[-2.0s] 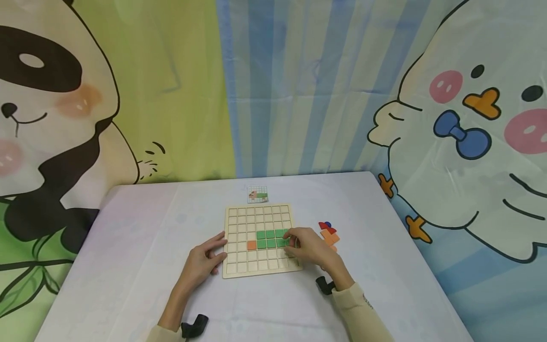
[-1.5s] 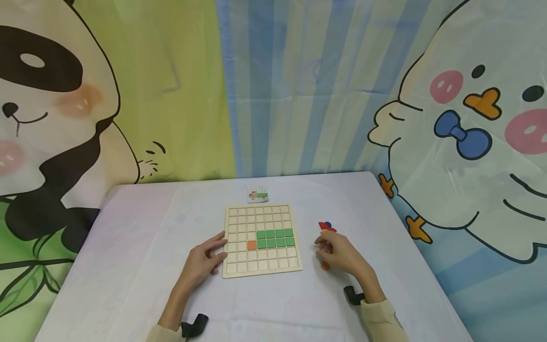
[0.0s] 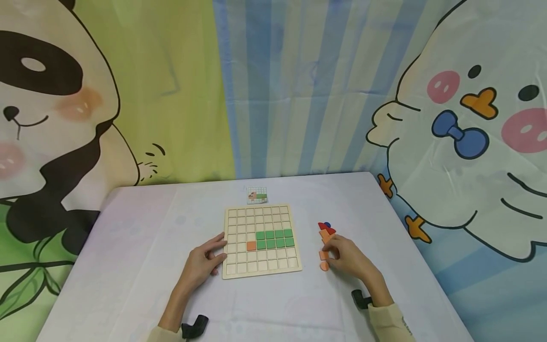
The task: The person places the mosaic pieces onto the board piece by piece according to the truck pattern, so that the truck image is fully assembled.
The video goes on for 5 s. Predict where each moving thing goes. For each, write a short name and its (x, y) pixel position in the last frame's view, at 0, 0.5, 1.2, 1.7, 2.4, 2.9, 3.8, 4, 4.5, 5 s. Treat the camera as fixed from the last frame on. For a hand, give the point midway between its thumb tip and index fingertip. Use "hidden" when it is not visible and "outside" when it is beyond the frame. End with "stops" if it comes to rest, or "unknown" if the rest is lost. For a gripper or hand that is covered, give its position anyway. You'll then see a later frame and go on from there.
orange square tile: (323, 256) (322, 253) (299, 248) (281, 246) (262, 245) (252, 244) (243, 246) stops
right hand: (323, 259) (321, 256) (297, 251) (279, 250) (261, 248) (251, 246) (241, 247) stops

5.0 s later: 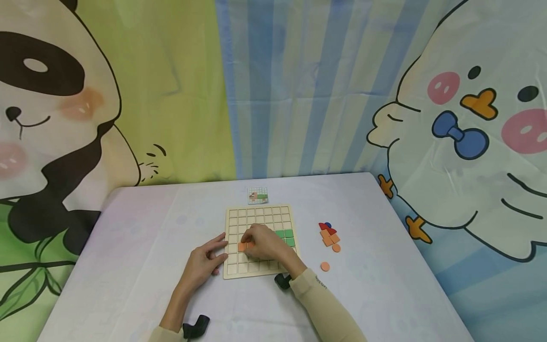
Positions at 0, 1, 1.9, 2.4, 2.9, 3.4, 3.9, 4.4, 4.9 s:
right hand: (240, 248) (269, 240) (329, 239) (331, 238) (338, 241) stops

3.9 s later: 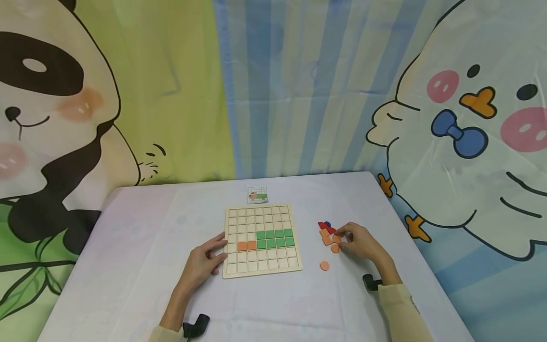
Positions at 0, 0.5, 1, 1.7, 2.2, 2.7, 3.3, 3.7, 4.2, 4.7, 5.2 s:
orange square tile: (337, 238) (336, 238) (335, 236) (307, 233) (288, 237) (273, 240) (259, 243) (249, 245) (241, 245) (235, 247) (232, 247)
right hand: (336, 242) (336, 242) (334, 240) (305, 237) (287, 241) (272, 243) (258, 247) (246, 248) (239, 248) (235, 249) (231, 249)

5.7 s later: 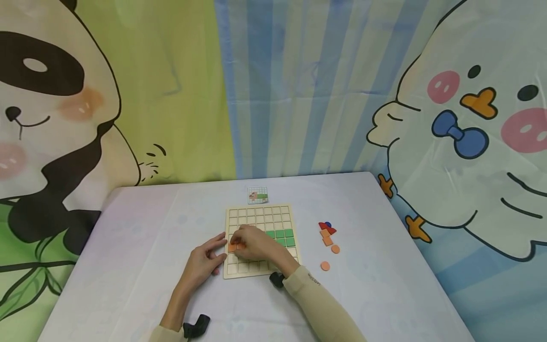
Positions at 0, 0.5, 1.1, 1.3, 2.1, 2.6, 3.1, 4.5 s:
orange square tile: (327, 240) (327, 240) hidden hidden (327, 241) (324, 244) (323, 244) (296, 239)
right hand: (230, 249) (249, 245) (293, 238) (303, 239) (325, 243) (324, 247) (324, 247) (296, 242)

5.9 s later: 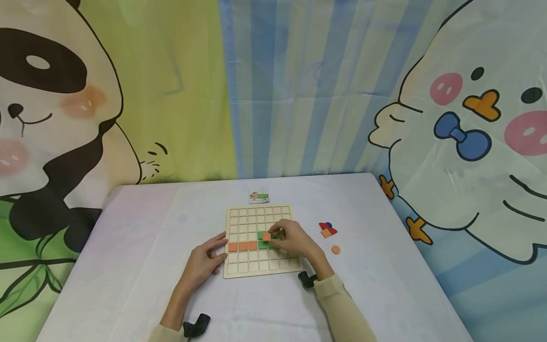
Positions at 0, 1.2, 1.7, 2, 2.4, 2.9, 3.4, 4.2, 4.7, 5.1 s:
orange square tile: (267, 237) (253, 238) stops
right hand: (267, 240) (253, 241) (252, 238) (252, 238) (252, 238) (262, 236) (291, 231) (323, 233) (323, 237) (321, 240)

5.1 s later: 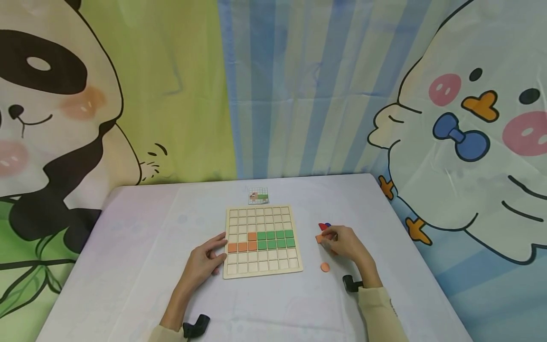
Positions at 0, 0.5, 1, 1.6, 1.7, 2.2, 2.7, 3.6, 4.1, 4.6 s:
orange square tile: (320, 238) (320, 238) (320, 238) (315, 236) (313, 235) (303, 233) (290, 233) (272, 230) (262, 231) (257, 229)
right hand: (320, 240) (322, 241) (321, 241) (316, 239) (314, 238) (303, 235) (290, 236) (271, 232) (261, 233) (256, 231)

